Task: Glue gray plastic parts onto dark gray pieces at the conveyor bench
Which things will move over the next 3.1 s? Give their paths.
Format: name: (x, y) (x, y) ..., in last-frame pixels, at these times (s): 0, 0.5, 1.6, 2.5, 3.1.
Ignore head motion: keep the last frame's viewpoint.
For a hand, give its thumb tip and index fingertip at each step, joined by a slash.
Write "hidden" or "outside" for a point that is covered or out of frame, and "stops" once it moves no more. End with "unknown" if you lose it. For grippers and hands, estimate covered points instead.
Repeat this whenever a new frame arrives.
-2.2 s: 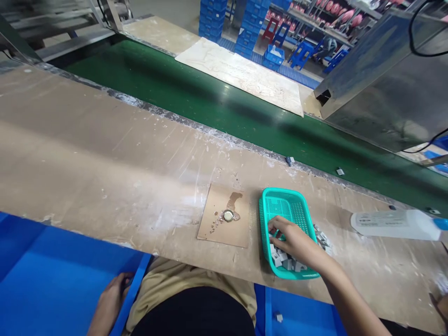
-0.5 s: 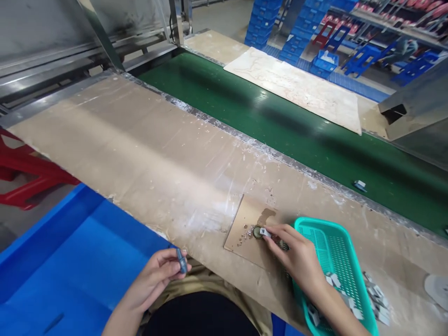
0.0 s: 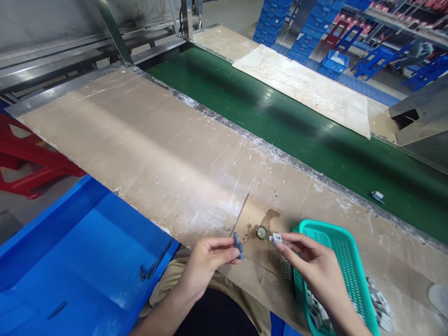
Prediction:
light gray plastic part: (277, 239) (275, 257) (401, 189) stops
dark gray plastic piece: (239, 245) (265, 253) (393, 186) stops
light gray plastic part: hidden hidden hidden (335, 265) (269, 236)
left hand: (241, 251)/(239, 240) (270, 262)/(265, 252) unknown
right hand: (277, 245)/(275, 239) (270, 269)/(271, 260) (327, 281)/(331, 286) (326, 262)/(326, 259) (270, 239)/(268, 232)

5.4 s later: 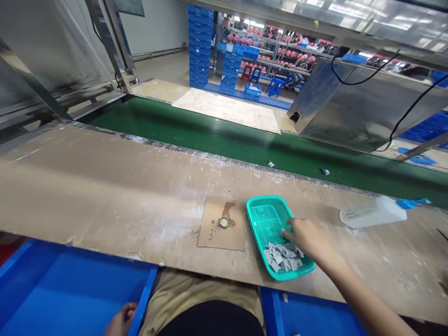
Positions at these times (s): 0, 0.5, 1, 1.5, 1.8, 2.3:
light gray plastic part: hidden (259, 226) (225, 226) (226, 231) (225, 246) (224, 248)
dark gray plastic piece: hidden hidden hidden (195, 259) (224, 239) (229, 239)
left hand: (137, 312)/(135, 311) (136, 310)/(134, 309) (130, 306)/(124, 306) (192, 269)/(196, 260) (219, 253)/(223, 243) (224, 254)/(224, 250)
right hand: (285, 231)/(288, 231) (259, 228)/(260, 222) (228, 226)/(222, 225) (226, 238)/(226, 230) (226, 260)/(224, 243) (225, 257)/(223, 248)

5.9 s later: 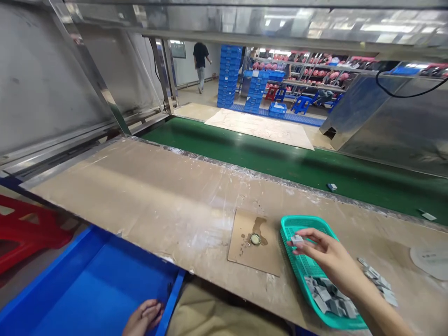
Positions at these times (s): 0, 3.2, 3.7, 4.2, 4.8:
light gray plastic part: (297, 241) (359, 187) stops
light gray plastic part: hidden (332, 265) (327, 237) (291, 235) (260, 235)
dark gray plastic piece: hidden hidden hidden (216, 291) (237, 257)
right hand: (297, 240)/(292, 235) (333, 271)/(334, 273) (325, 237)/(322, 236) (294, 238)/(291, 234) (263, 237)/(259, 234)

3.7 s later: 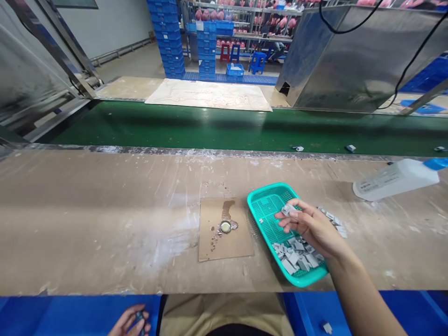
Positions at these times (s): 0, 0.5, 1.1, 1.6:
light gray plastic part: (288, 210) (256, 220) (228, 226) (229, 236)
dark gray plastic piece: hidden (180, 325) (200, 272) (209, 251)
right hand: (287, 211)/(285, 209) (257, 224)/(255, 218) (231, 228)/(227, 225) (227, 241)/(230, 237)

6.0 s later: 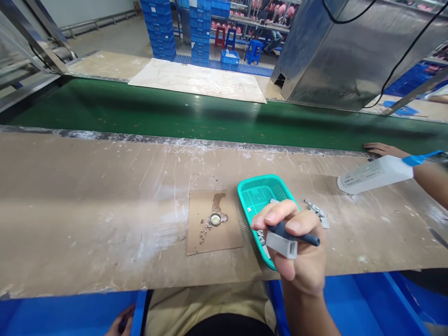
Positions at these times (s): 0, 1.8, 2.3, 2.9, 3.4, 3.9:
light gray plastic part: hidden hidden (247, 212) (221, 220) (218, 221) (218, 224)
dark gray plastic piece: hidden hidden hidden outside (135, 284) (191, 252)
right hand: (279, 270)/(291, 235) (279, 208)/(268, 205) (247, 217)/(245, 207) (225, 225)/(222, 225) (223, 222)/(216, 218) (221, 229)/(224, 219)

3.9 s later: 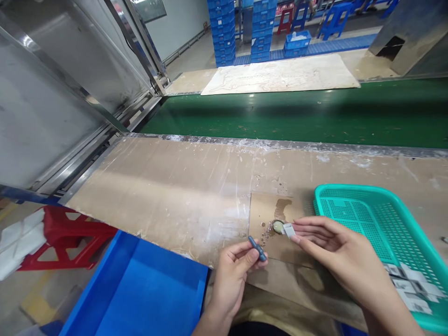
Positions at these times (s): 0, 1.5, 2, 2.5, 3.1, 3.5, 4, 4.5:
light gray plastic part: (289, 230) (285, 254) (284, 254) (320, 288) outside (357, 321) (364, 325) (375, 333)
dark gray plastic piece: (257, 248) (296, 255) (293, 257) (334, 289) outside (347, 315) (346, 318) (355, 326)
left hand: (259, 250)/(258, 242) (307, 276)/(272, 223) (304, 275)/(280, 231) (344, 317)/(325, 273) outside outside/(353, 316) outside/(343, 302) outside/(355, 309)
right hand: (295, 236)/(296, 226) (298, 252)/(282, 233) (294, 259)/(285, 233) (348, 286)/(308, 251) outside/(330, 295) outside/(350, 275) outside/(371, 295) outside/(376, 308)

